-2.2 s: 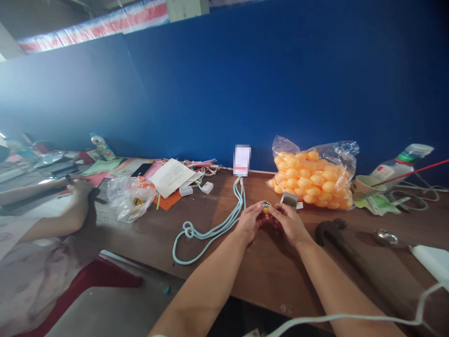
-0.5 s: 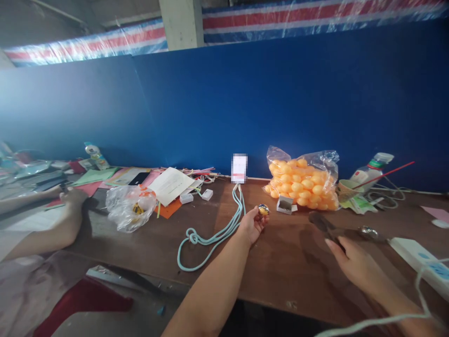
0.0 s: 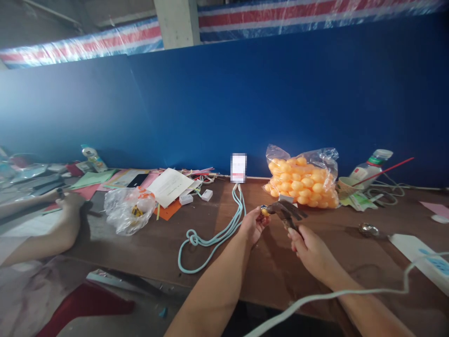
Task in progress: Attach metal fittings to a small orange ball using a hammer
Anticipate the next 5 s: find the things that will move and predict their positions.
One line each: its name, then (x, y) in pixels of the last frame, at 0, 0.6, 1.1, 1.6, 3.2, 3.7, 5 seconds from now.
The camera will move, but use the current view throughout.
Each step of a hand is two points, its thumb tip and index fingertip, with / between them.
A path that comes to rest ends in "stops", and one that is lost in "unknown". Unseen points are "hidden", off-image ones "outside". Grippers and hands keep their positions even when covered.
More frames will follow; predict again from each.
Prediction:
dark claw hammer: (293, 227) (296, 230) (294, 229) (298, 230) hidden (331, 239) (331, 239)

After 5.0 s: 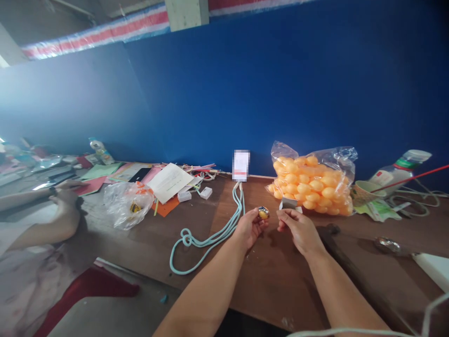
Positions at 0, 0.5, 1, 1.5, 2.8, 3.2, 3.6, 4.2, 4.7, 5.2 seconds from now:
right hand: (278, 212)/(279, 214) (269, 216)/(269, 216) (272, 216)/(272, 214) (271, 216)/(272, 215) (271, 216)/(273, 215) stops

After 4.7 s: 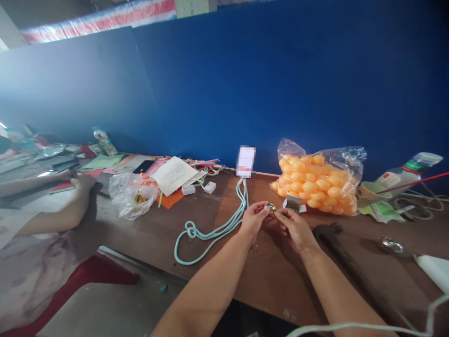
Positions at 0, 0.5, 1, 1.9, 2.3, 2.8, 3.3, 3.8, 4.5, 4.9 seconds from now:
left hand: (271, 207)/(268, 203) (271, 207)/(269, 204) (270, 207)/(268, 202) (270, 207)/(269, 202) (272, 208)/(269, 203) (270, 207)/(269, 202) (271, 207)/(271, 204) (272, 208)/(270, 205) (272, 208)/(270, 205) (262, 204)/(265, 203)
right hand: (275, 212)/(278, 214) (276, 212)/(278, 215) (276, 212)/(278, 213) (276, 212)/(278, 215) (275, 212)/(278, 215) (277, 212)/(279, 213) (278, 211)/(281, 212) (276, 211)/(279, 213) (276, 211)/(280, 214) (308, 212)/(311, 210)

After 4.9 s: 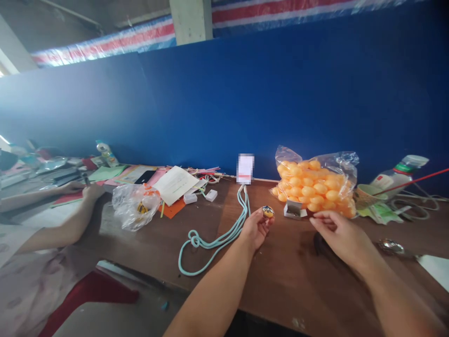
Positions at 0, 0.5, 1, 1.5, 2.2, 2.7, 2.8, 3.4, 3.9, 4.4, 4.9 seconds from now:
small orange ball with metal fittings: (268, 212) (270, 214) (272, 215) (273, 216) (273, 215) (274, 217) (274, 217) (269, 211) (274, 213) stops
dark claw hammer: (335, 256) (343, 258) (303, 240) (298, 236) (308, 240) (299, 242) (302, 242) (343, 261) (344, 249) stops
left hand: (263, 210)/(266, 209) (266, 212)/(268, 209) (270, 212)/(270, 211) (272, 213)/(271, 212) (272, 213)/(270, 211) (274, 215)/(272, 213) (274, 215)/(272, 213) (264, 210)/(266, 207) (270, 213)/(271, 207) (273, 215)/(274, 210) (274, 216)/(275, 211)
right hand: (308, 216)/(312, 215) (340, 256)/(345, 262) (302, 242)/(300, 248) (299, 242)/(300, 251) (304, 243)/(302, 248) (302, 246)/(302, 257) (302, 246)/(302, 256) (347, 263)/(353, 265) (299, 224)/(297, 219) (282, 215)/(276, 210) (279, 220)/(276, 211)

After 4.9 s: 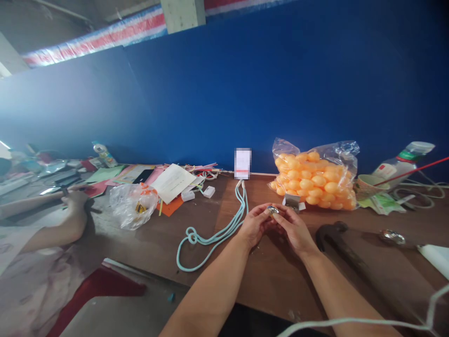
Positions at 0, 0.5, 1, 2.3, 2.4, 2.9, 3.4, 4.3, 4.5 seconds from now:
small orange ball with metal fittings: (273, 211) (271, 211) (266, 209) stops
left hand: (271, 210)/(272, 205) (269, 210)/(269, 205) (266, 206)/(263, 204) (264, 205)/(264, 204) stops
right hand: (275, 214)/(273, 205) (275, 213)/(273, 205) (295, 200)/(294, 203) (288, 204)/(289, 204) (288, 204)/(289, 205) (294, 200)/(296, 203) (287, 206)/(286, 203) (272, 210)/(272, 209) (272, 210)/(272, 210)

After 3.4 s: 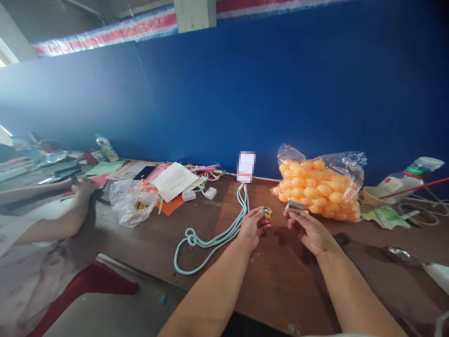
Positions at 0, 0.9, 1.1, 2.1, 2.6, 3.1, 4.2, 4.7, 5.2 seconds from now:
right hand: (290, 214)/(290, 210) (276, 217)/(275, 215) (276, 216)/(275, 216) (288, 230)/(288, 230) (284, 225)/(286, 227) (284, 233)/(286, 236) (282, 217)/(281, 214) stops

